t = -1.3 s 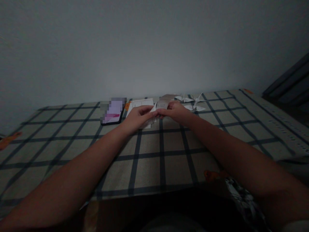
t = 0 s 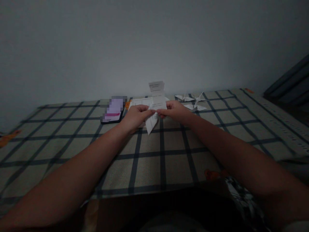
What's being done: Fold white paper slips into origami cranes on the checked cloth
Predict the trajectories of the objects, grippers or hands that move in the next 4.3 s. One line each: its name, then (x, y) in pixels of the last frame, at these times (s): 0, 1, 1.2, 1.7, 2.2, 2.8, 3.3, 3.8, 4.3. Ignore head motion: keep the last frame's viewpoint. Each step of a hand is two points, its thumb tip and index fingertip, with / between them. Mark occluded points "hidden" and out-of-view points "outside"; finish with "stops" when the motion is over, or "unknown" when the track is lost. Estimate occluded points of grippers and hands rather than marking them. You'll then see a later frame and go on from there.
white printed paper square: (151, 119) (150, 108) (148, 104) (145, 102) (149, 104) (158, 104) (154, 99) (154, 97) (153, 101)
narrow white paper strip: (158, 96) (169, 107) (167, 90) (165, 104) (162, 104) hidden hidden (170, 110) (170, 110)
left hand: (156, 112)/(155, 113) (152, 106)/(152, 105) (148, 103)/(148, 102) (145, 103)/(144, 100) (147, 100)/(146, 105) (158, 112)/(162, 109) (143, 95)/(145, 101) (140, 95)/(140, 97) (151, 106)/(153, 97)
right hand: (157, 112)/(157, 113) (158, 109)/(160, 110) (164, 97)/(165, 102) (171, 106)/(174, 109) (163, 105)/(161, 101) (155, 107)/(162, 105) (164, 101)/(163, 100) (168, 95)/(167, 90) (166, 98)/(166, 93)

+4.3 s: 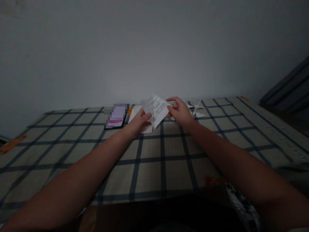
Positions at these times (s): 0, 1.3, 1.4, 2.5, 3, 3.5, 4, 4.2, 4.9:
left hand: (153, 114)/(155, 106) (157, 116)/(158, 111) (157, 115)/(157, 111) (156, 116)/(155, 115) (155, 115)/(156, 114) (156, 115)/(156, 115) (156, 115)/(156, 116) (156, 115)/(156, 115) (147, 107)/(147, 109)
right hand: (167, 107)/(166, 102) (160, 110)/(165, 113) (160, 110)/(164, 109) (161, 110)/(161, 116) (162, 109)/(163, 114) (162, 109)/(164, 115) stops

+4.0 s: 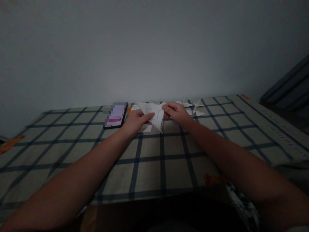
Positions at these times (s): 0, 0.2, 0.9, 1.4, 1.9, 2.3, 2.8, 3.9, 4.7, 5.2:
white printed paper square: (155, 114) (155, 114) (154, 113) (154, 113) (153, 113) (153, 111) (152, 112) (154, 112) (157, 106) (158, 105)
left hand: (155, 114)/(155, 115) (155, 113)/(155, 114) (146, 105)/(146, 108) (141, 103)/(139, 103) (137, 100)/(142, 105) (154, 111)/(153, 114) (153, 112)/(152, 114) (154, 111)/(152, 115) (156, 114)/(157, 118) (156, 117)/(157, 119)

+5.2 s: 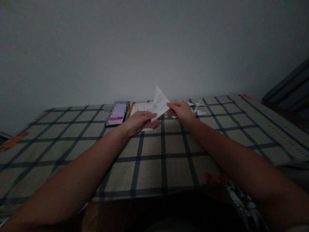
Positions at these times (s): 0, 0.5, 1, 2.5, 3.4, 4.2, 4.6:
white printed paper square: (160, 104) (163, 101) (155, 113) (154, 115) (153, 116) (158, 112) (157, 111)
left hand: (157, 115)/(158, 118) (157, 118)/(159, 115) (156, 111)/(154, 116) (150, 105)/(149, 109) (145, 103)/(143, 100) (153, 110)/(153, 110) (153, 111)/(154, 110)
right hand: (167, 104)/(167, 108) (169, 101)/(169, 106) (161, 109)/(163, 114) (163, 109)/(163, 112) (162, 111)/(162, 115) (165, 106)/(165, 109) (166, 105)/(165, 108)

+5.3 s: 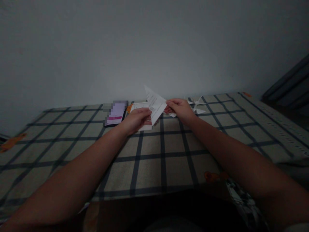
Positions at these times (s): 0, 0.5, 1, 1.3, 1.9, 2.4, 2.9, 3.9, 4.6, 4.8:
white printed paper square: (155, 104) (156, 104) (159, 101) (158, 101) (159, 100) (153, 108) (158, 112) (153, 105) (155, 99) (155, 100)
left hand: (153, 112)/(155, 112) (153, 113)/(156, 114) (155, 116)/(157, 115) (155, 115)/(157, 116) (156, 115)/(156, 111) (150, 108)/(149, 106) (157, 113)/(157, 109) (148, 106)/(148, 104) (147, 106)/(149, 98) (143, 104)/(144, 92)
right hand: (166, 102)/(165, 105) (165, 101)/(165, 105) (169, 98)/(168, 102) (167, 99)/(167, 102) (168, 100)/(168, 102) (163, 106)/(162, 109) (158, 111)/(162, 114) (166, 102)/(170, 100) (163, 110)/(158, 108) (162, 106)/(161, 106)

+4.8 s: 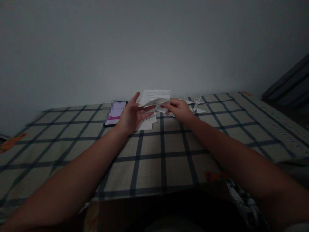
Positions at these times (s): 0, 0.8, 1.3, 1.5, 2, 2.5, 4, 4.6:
white printed paper square: (155, 99) (155, 101) (156, 116) (157, 116) (159, 116) (158, 113) (157, 117) (156, 117)
left hand: (143, 103)/(144, 92) (150, 109)/(143, 97) (156, 112)/(155, 112) (158, 115)/(157, 114) (158, 117)/(155, 119) (157, 113)/(154, 117) stops
right hand: (162, 105)/(161, 106) (164, 102)/(166, 94) (162, 111)/(162, 107) (162, 107)/(163, 107) (163, 106)/(164, 107) (159, 109)/(164, 112) (161, 105)/(164, 110) (161, 103)/(164, 110)

